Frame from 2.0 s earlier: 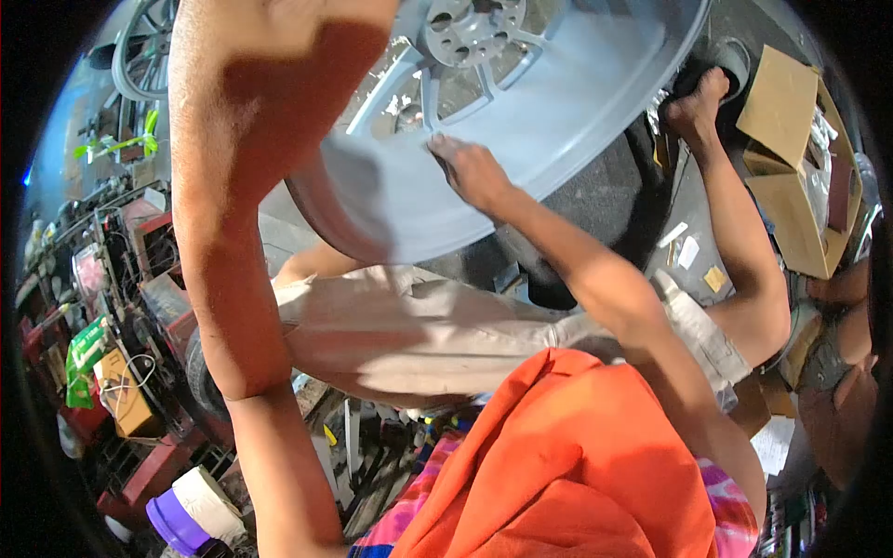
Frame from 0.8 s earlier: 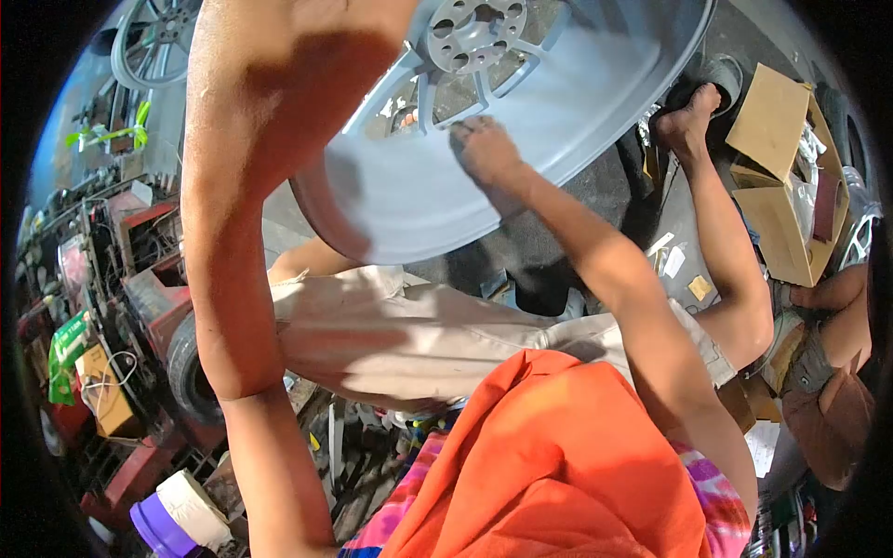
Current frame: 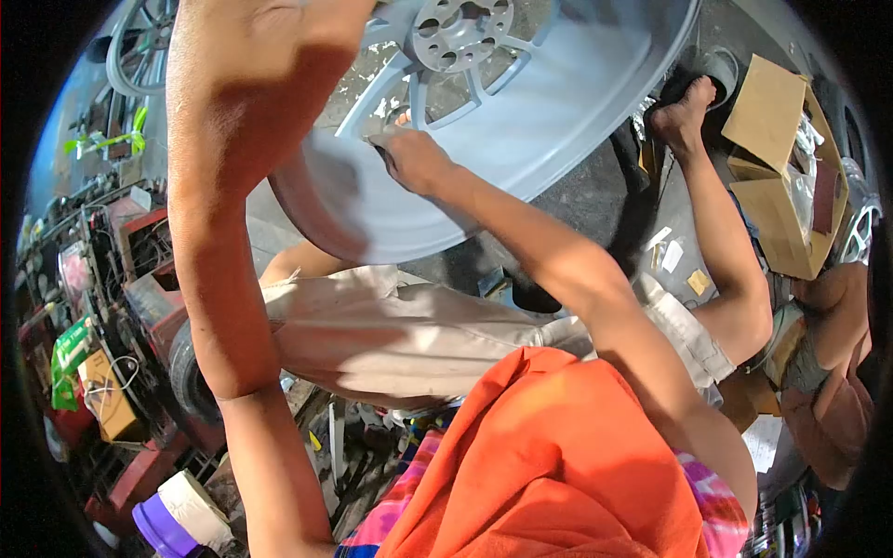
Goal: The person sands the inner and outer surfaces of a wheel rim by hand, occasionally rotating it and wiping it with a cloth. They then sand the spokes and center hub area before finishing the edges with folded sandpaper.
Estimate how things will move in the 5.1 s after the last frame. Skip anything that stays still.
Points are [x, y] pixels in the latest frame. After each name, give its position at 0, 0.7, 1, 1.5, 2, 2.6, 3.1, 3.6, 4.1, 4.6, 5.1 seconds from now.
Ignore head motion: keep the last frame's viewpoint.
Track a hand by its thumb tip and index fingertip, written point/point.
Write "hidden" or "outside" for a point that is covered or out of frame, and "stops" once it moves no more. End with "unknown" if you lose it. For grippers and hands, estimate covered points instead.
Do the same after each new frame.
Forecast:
light gray spoked wheel rim: [474, 81] [481, 70] [462, 69] [447, 57] [439, 48] [425, 54] [454, 46] [398, 69] outside outside outside
small gray sandpaper piece: [378, 146] [352, 154] [486, 101] [479, 117] [462, 121] [536, 54] [517, 79] [498, 105] [531, 30] outside [515, 99]
right hand: [381, 153]/[364, 141] [372, 171]/[348, 150] [488, 120]/[486, 112] [484, 130]/[479, 118] [479, 141]/[468, 123] [540, 72]/[533, 53] [284, 39]/[276, 31] [503, 124]/[495, 108] [282, 85]/[264, 55] outside [523, 119]/[503, 105]

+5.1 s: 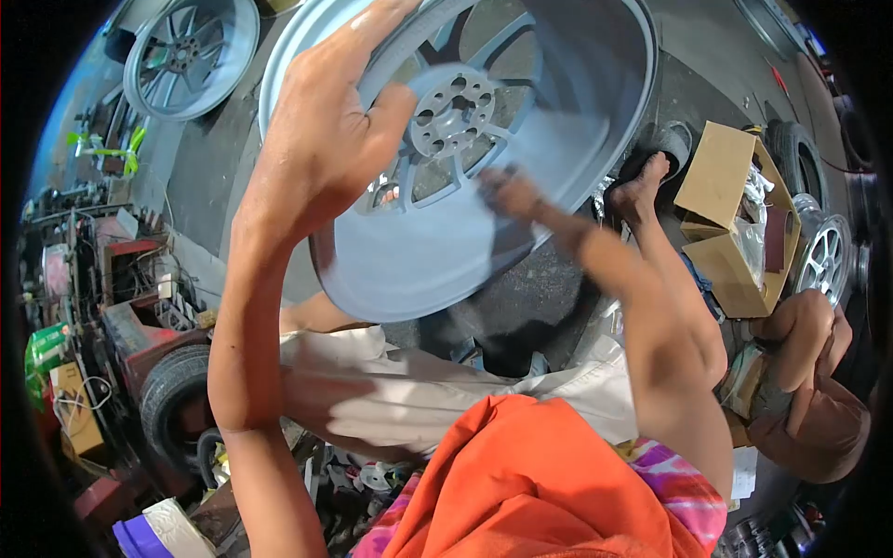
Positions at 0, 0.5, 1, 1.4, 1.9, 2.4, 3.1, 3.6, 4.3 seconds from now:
light gray spoked wheel rim: [465, 137] [453, 159] [470, 188] [459, 194] [464, 197] [469, 198] [469, 136] [499, 131] [573, 84]
small gray sandpaper piece: [490, 183] [482, 187] [495, 202] [466, 281] [397, 287] [606, 137] [646, 80] [566, 270] [587, 263]
left hand: [414, 77]/outside [410, 79]/outside [453, 73]/outside [435, 61]/[460, 4] [443, 45]/outside [480, 55]/outside [458, 6]/outside [676, 15]/outside [397, 116]/[397, 109]
right hand: [495, 202]/[479, 188] [484, 191]/[482, 179] [495, 215]/[485, 191] [480, 291]/[469, 275] [404, 307]/[395, 291] [606, 155]/[602, 145] [659, 75]/[656, 66] [573, 287]/[566, 272] [579, 266]/[581, 252]

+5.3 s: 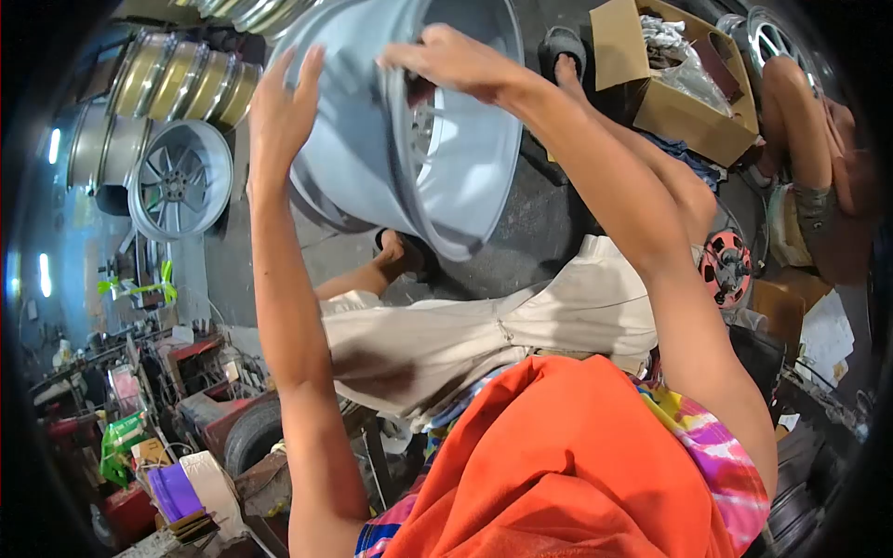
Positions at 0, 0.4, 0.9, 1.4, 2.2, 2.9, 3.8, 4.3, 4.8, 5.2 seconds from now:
light gray spoked wheel rim: [402, 119] [375, 105] [355, 111] [339, 114] [330, 104] [330, 99] [313, 109] [321, 105] stops
small gray sandpaper piece: [396, 77] [390, 210] [474, 184] [458, 153] [315, 110] [331, 121] [389, 64] [400, 73] [410, 81] [419, 87]
left hand: [320, 51]/[294, 47] [319, 36]/[303, 6] [296, 65]/[292, 29] [291, 67]/[275, 48] [265, 71]/[263, 69] [276, 61]/[272, 63] [269, 59]/[272, 58] [282, 53]/[283, 46] [281, 55]/[278, 48] [278, 56]/[280, 56]
right hand: [375, 58]/[390, 81] [395, 220]/[380, 200] [492, 192]/[484, 188] [455, 161]/[449, 138] [340, 89]/[319, 90] [344, 132]/[341, 129] [387, 66]/[382, 65] [336, 127]/[339, 126] [340, 115]/[341, 108] [412, 89]/[406, 87]

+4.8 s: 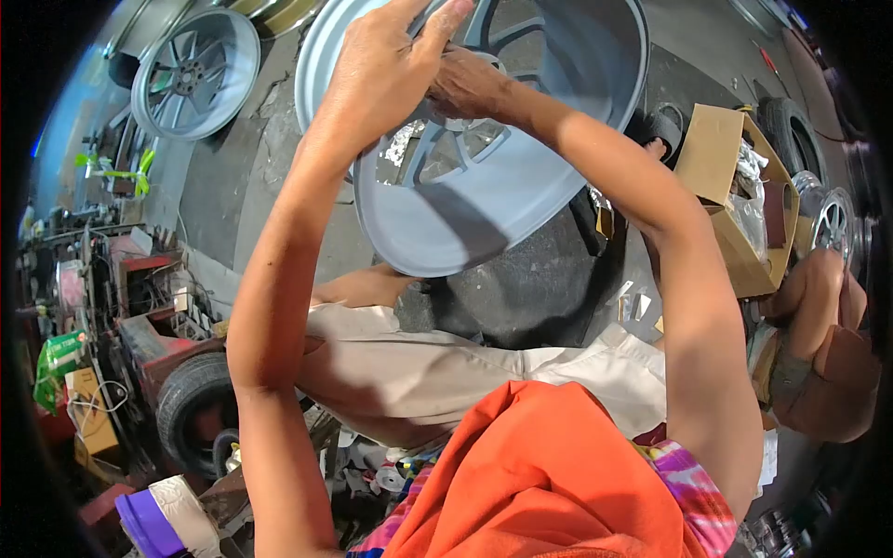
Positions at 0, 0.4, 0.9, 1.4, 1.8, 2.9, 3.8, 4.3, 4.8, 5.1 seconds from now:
light gray spoked wheel rim: [474, 114] [468, 110] [478, 114] [476, 116] [475, 116] [467, 121] [474, 125] [489, 122] [491, 125] [485, 128]
small gray sandpaper piece: [513, 89] [517, 100] [463, 101] [466, 94] [473, 92] [509, 101] [485, 110] [472, 94] [475, 99] [477, 109]
left hand: [459, 1]/outside [457, 1]/outside [460, 1]/outside [450, 4]/outside [447, 2]/outside [445, 21]/[424, 3] [444, 7]/outside [446, 2]/outside [441, 10]/[411, 26] [432, 11]/[405, 28]
right hand: [430, 94]/[433, 85] [509, 98]/[503, 92] [462, 97]/[453, 104] [473, 80]/[461, 84] [485, 82]/[471, 85] [511, 120]/[509, 111] [487, 119]/[483, 117] [472, 94]/[460, 95] [486, 92]/[483, 99] [485, 108]/[489, 119]

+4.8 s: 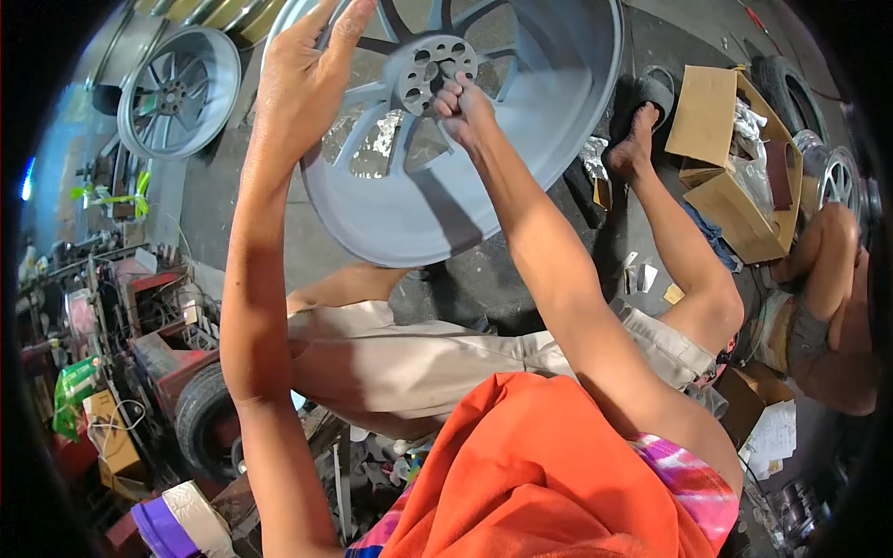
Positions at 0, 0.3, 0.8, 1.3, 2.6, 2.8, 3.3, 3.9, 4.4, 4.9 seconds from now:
light gray spoked wheel rim: [445, 103] [440, 107] [442, 106] [441, 103] [431, 98] [431, 99] [425, 99] [433, 102] [420, 101] [417, 98]
small gray sandpaper piece: [448, 81] [450, 90] [449, 82] [447, 70] [444, 42] [394, 71] [399, 58] [389, 107] [415, 55] [477, 51]
left hand: outside/[349, 19] [363, 1]/[345, 22] outside/[359, 9] outside/[360, 14] outside outside outside outside outside outside
right hand: [459, 72]/[456, 80] [458, 88]/[463, 99] [454, 96]/[448, 83] [446, 93]/[447, 88] [435, 40]/[435, 36] [397, 95]/[389, 89] [403, 75]/[391, 70] [406, 125]/[409, 123] [427, 69]/[413, 56] [473, 50]/[462, 44]

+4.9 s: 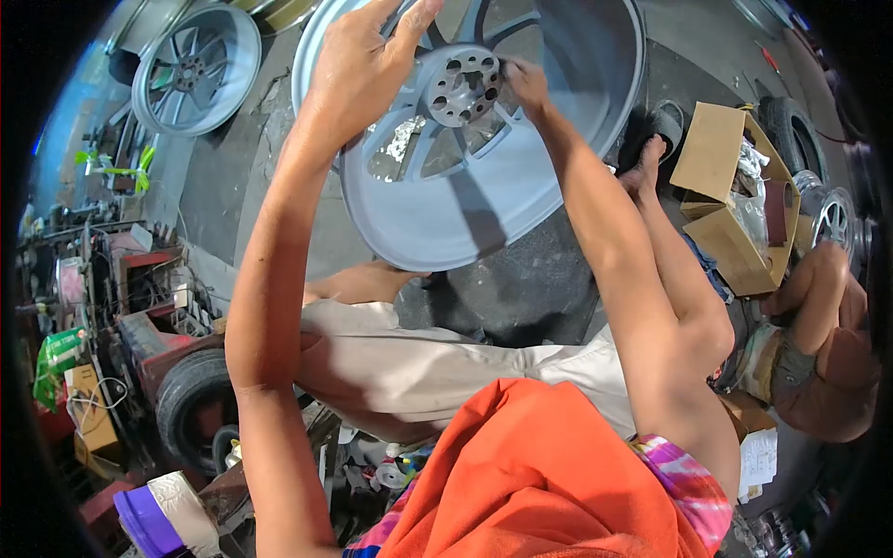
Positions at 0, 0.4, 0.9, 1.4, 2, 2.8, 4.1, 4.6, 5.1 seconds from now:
light gray spoked wheel rim: [472, 109] [521, 134] [567, 106] [557, 82] [546, 173] [488, 136] [474, 141] [479, 132] [482, 129]
small gray sandpaper piece: [505, 68] [496, 187] [551, 233] [540, 226] [551, 188] [567, 125] [477, 78] [439, 136] [440, 124]
left hand: outside [587, 59]/[578, 11] [704, 49]/[699, 39] [407, 120]/[415, 120] [414, 147]/[414, 193] [354, 28]/[356, 54] [350, 17]/[347, 49] [350, 14]/[351, 44] [355, 8]/[352, 39]
right hand: [501, 67]/[491, 60] [503, 182]/[496, 177] [551, 251]/[551, 234] [529, 241]/[541, 228] [571, 323]/[582, 303] [566, 132]/[573, 112] [488, 97]/[476, 82] [465, 163]/[472, 166] [458, 144]/[457, 138]

